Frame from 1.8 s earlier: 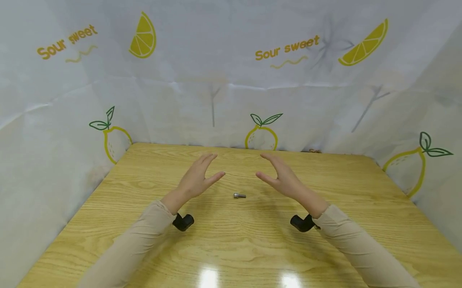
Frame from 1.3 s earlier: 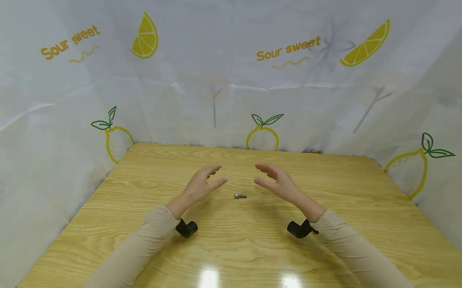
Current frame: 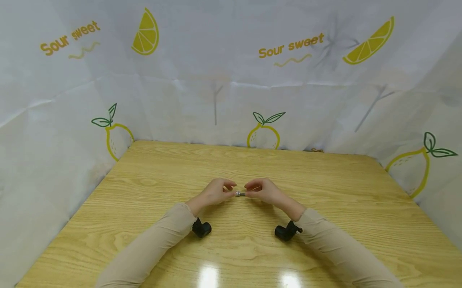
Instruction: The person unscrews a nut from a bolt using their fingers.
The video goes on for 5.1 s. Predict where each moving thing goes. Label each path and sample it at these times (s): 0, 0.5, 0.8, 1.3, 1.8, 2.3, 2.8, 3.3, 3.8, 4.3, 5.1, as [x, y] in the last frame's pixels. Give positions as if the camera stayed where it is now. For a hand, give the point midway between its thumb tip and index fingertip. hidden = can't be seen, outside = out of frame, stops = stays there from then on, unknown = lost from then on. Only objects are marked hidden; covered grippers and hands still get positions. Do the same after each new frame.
silver metal bolt: [241, 194] [241, 194] [241, 194] [240, 194] [239, 191] [239, 185] [240, 179] [241, 175] stops
small silver nut: [239, 194] [239, 194] [239, 193] [238, 194] [237, 191] [237, 185] [238, 178] [238, 175] stops
left hand: [243, 190] [243, 193] [243, 194] [243, 195] [242, 191] [242, 185] [242, 178] [242, 175] stops
right hand: [250, 191] [250, 194] [249, 195] [249, 196] [249, 193] [250, 186] [249, 181] [250, 176] [248, 174] stops

